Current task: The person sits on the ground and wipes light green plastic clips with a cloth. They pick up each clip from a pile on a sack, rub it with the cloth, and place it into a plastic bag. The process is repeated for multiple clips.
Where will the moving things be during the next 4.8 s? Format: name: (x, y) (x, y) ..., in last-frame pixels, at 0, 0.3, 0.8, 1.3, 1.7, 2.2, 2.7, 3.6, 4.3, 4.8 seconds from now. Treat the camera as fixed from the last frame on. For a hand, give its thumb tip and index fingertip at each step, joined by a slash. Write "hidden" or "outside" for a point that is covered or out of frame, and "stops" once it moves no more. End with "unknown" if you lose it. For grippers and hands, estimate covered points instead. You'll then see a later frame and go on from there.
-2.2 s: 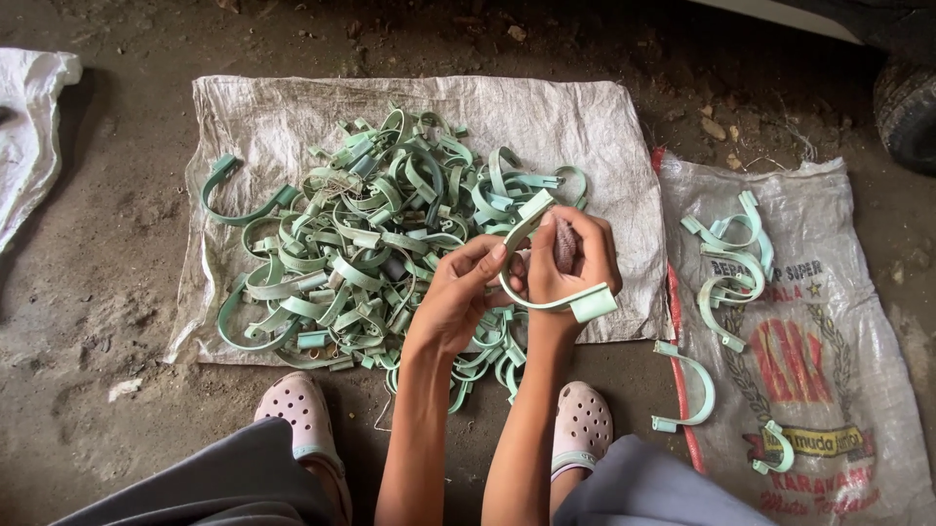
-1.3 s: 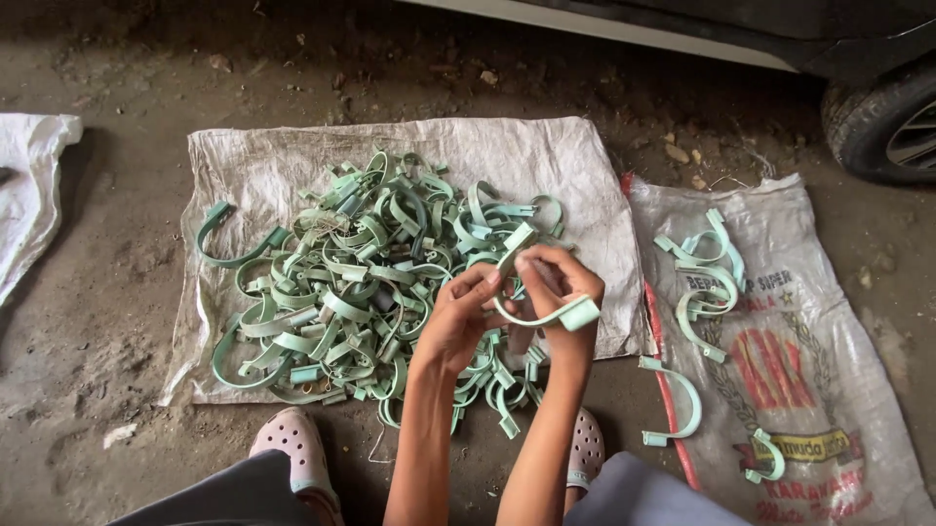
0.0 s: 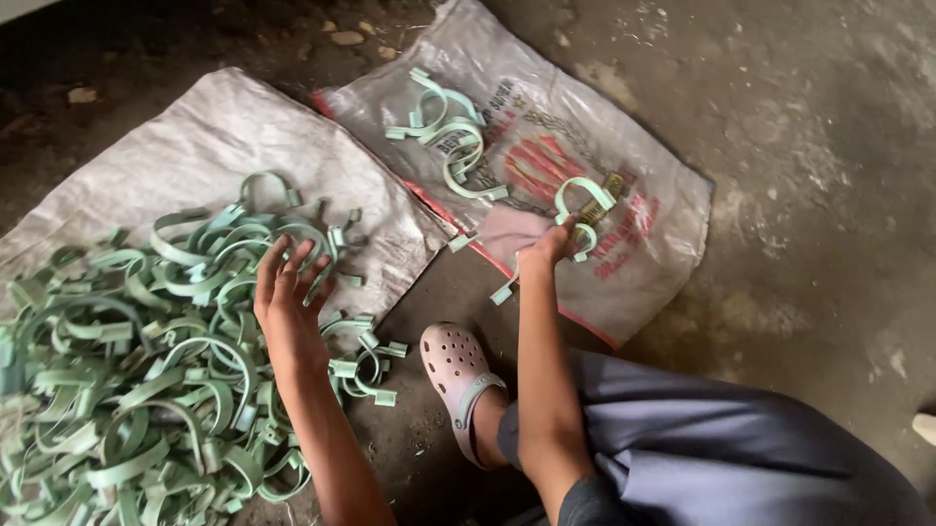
pinkish wiping cloth: (512, 234) (476, 256) (380, 276) (546, 275) (552, 271) (589, 286) (503, 244) (562, 230) (481, 217) (521, 270)
medium light green plastic clip: (585, 188) (581, 227) (581, 227) (586, 224) (598, 225) (627, 267) stops
wide light green plastic clip: (483, 260) (483, 260) (483, 260) (483, 260) (483, 260) (483, 260) (494, 187) (450, 143) stops
small light green plastic clip: (586, 241) (586, 241) (586, 241) (586, 241) (586, 241) (586, 241) (586, 241) (593, 160) (514, 244) (442, 231)
left hand: (290, 269)/(286, 238) (309, 269)/(304, 239) (193, 319)/(190, 288) (298, 259)/(289, 234) (409, 222)/(407, 200) (463, 231)/(466, 210) (416, 242)/(417, 219) (430, 232)/(431, 208) (551, 309)/(566, 306) (384, 257)/(457, 289)
right hand: (570, 213)/(561, 219) (511, 220)/(510, 223) (380, 212)/(386, 218) (578, 227)/(589, 236) (573, 243)/(574, 243) (594, 266)/(592, 273) (511, 217)/(514, 223) (588, 184)/(575, 193) (512, 203)/(516, 172) (507, 286)/(515, 267)

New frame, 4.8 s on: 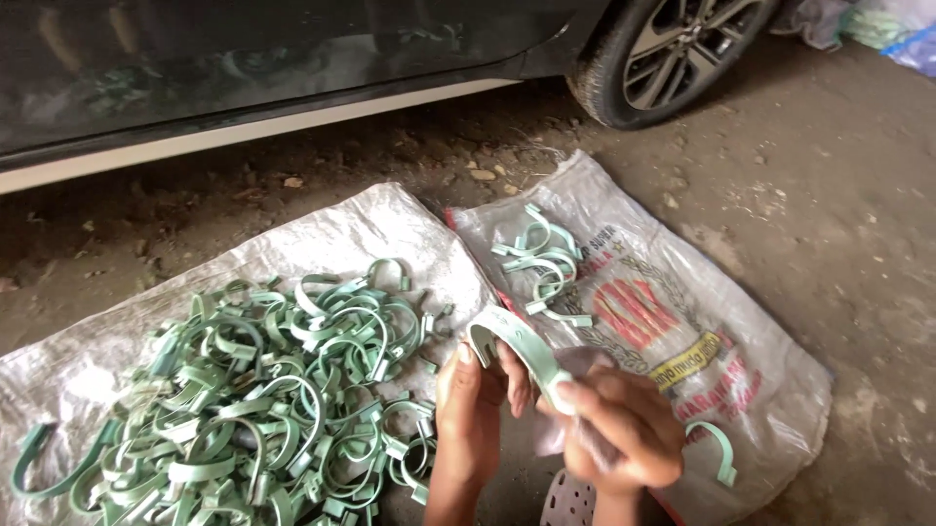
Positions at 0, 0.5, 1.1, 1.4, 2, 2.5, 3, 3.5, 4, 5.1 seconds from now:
pinkish wiping cloth: (573, 394) (614, 394) (354, 398) (301, 421) (218, 306) (91, 346) (113, 508) (158, 455) (61, 456) (88, 502)
small light green plastic clip: (519, 346) (621, 347) stops
large light green plastic clip: hidden hidden hidden (294, 361) (179, 225) (146, 237) (44, 373) outside (26, 390) (49, 384)
left hand: (466, 351)/(516, 395) (472, 338)/(461, 304) (216, 448)/(338, 353) (432, 490)/(471, 498) outside outside outside outside outside outside
right hand: (559, 405)/(569, 391) (631, 384)/(639, 385) (338, 330)/(350, 331) (279, 372)/(298, 366) (184, 248)/(214, 237) (126, 237)/(171, 240) (27, 348)/(73, 356) (136, 339)/(134, 377) (58, 366)/(41, 361) (34, 416)/(33, 422)

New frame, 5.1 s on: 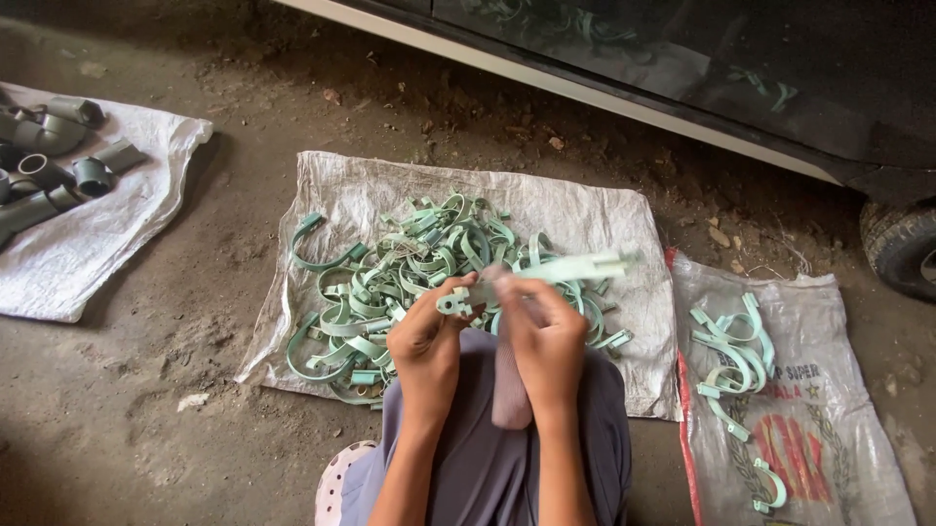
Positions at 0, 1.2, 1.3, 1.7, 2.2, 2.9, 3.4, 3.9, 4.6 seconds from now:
pinkish wiping cloth: (509, 365) (555, 311) (553, 299) (528, 337) (491, 323) (526, 327) (573, 296) (543, 302) (481, 311)
large light green plastic clip: (534, 275) (519, 240) (524, 248) (534, 251) (533, 249) (528, 256) (534, 267) (509, 261) (507, 252)
left hand: (468, 302)/(468, 282) (468, 248)/(456, 215) (462, 256)/(455, 218) (462, 260)/(454, 229) (474, 265)/(465, 232) (518, 282)/(506, 239) (519, 288)/(488, 237) (501, 275)/(467, 229) (486, 266)/(458, 215)
right hand: (504, 285)/(500, 288) (583, 233)/(576, 217) (584, 243)/(577, 217) (521, 280)/(508, 253) (496, 268)/(480, 257) (541, 255)/(533, 254) (640, 253)/(637, 238) (584, 273)/(586, 283) (488, 291)/(488, 303)

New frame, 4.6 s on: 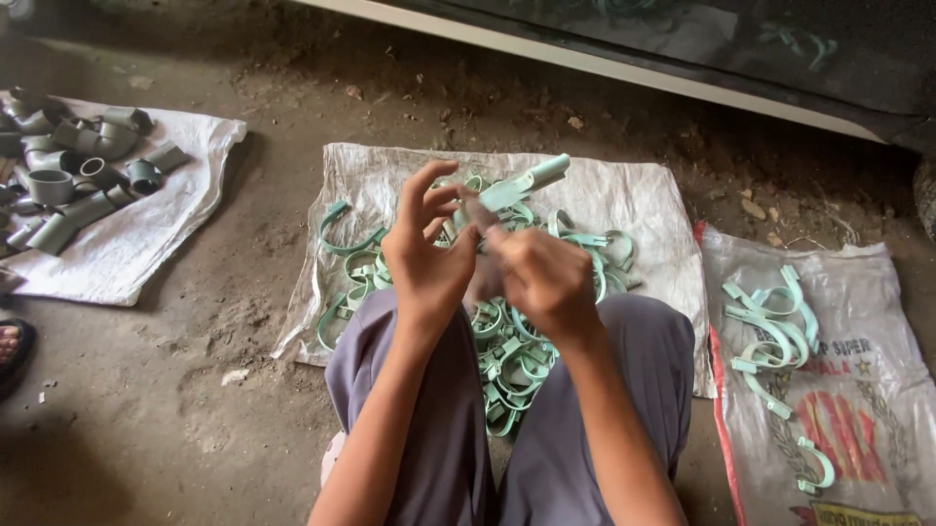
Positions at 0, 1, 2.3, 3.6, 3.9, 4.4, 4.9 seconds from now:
pinkish wiping cloth: (487, 263) (530, 235) (563, 214) (559, 239) (556, 244) (551, 254) (611, 317)
large light green plastic clip: (505, 194) (492, 201) (428, 200) (441, 211) (443, 216) (445, 221) (538, 253)
left hand: (487, 213)/(453, 156) (488, 215)/(445, 164) (456, 223)/(500, 208) (473, 235)/(519, 226) (480, 238)/(516, 234) (490, 240)/(510, 230) (516, 276)/(476, 216)
right hand: (493, 243)/(493, 254) (556, 226)/(552, 229) (588, 210)/(548, 216) (592, 214)/(551, 213) (576, 223)/(536, 229) (574, 226)/(533, 229) (668, 271)/(650, 237)

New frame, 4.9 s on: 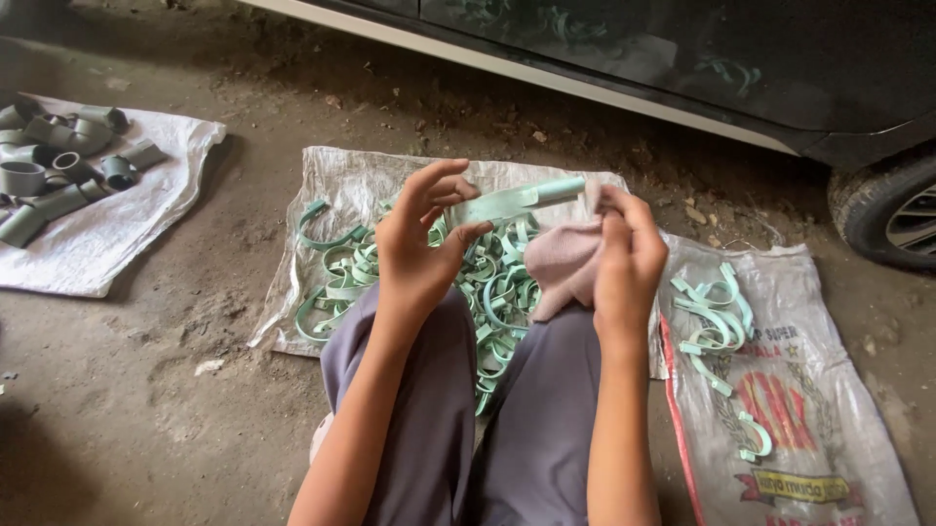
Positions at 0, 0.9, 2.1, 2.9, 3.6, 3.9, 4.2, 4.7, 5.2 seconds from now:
pinkish wiping cloth: (567, 260) (549, 217) (570, 169) (542, 170) (534, 213) (524, 213) (524, 210) (527, 207) (535, 221)
large light green plastic clip: (509, 202) (533, 182) (522, 180) (512, 176) (515, 181) (507, 183) (506, 185) (507, 189) (524, 195)
left hand: (492, 218)/(461, 160) (511, 193)/(509, 164) (518, 192)/(510, 171) (513, 187)/(506, 165) (512, 195)/(505, 173) (512, 195)/(506, 171) (515, 194)/(509, 169) (524, 201)/(516, 173) (516, 212)/(517, 178)
right hand: (611, 220)/(596, 193) (608, 164)/(580, 168) (573, 162)/(584, 144) (546, 179)/(541, 155) (568, 190)/(556, 161) (554, 188)/(542, 162) (553, 186)/(535, 160) (554, 182)/(537, 155) (571, 189)/(569, 166)

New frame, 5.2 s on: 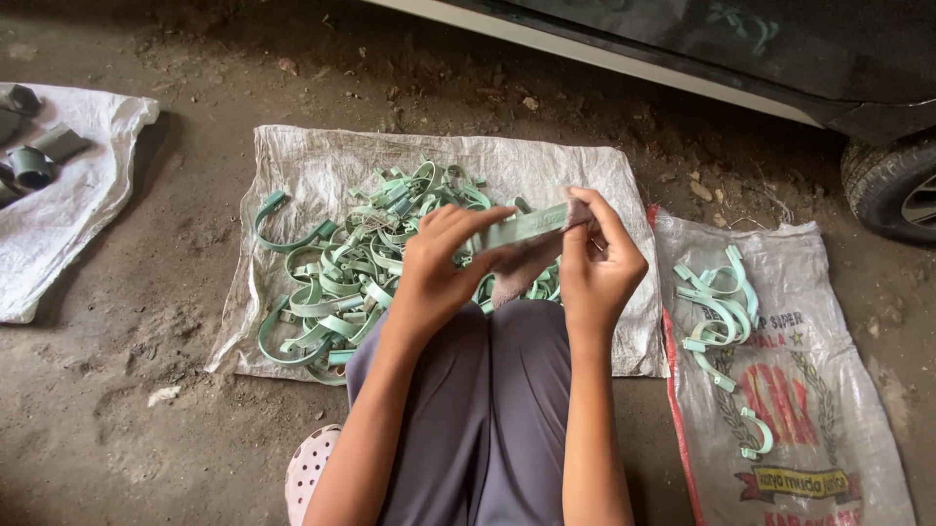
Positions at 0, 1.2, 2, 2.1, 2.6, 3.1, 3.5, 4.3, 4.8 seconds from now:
pinkish wiping cloth: (534, 260) (508, 268) (514, 247) (526, 261) (511, 271) (519, 266) (528, 268) (593, 255) (598, 191)
large light green plastic clip: (519, 228) (528, 216) (533, 218) (523, 229) (530, 224) (526, 229) (531, 234) (550, 236) (558, 266)
left hand: (508, 251)/(509, 211) (506, 242)/(508, 219) (504, 240)/(510, 216) (509, 244)/(515, 219) (509, 249)/(512, 222) (511, 251)/(517, 224) (515, 252)/(523, 227) (516, 255)/(522, 228) (536, 271)/(546, 244)
right hand: (579, 216)/(577, 189) (534, 242)/(512, 210) (528, 254)/(509, 213) (572, 241)/(565, 192) (541, 250)/(516, 207) (551, 253)/(540, 208) (557, 258)/(550, 206) (649, 235)/(682, 196) (635, 224)/(641, 203)

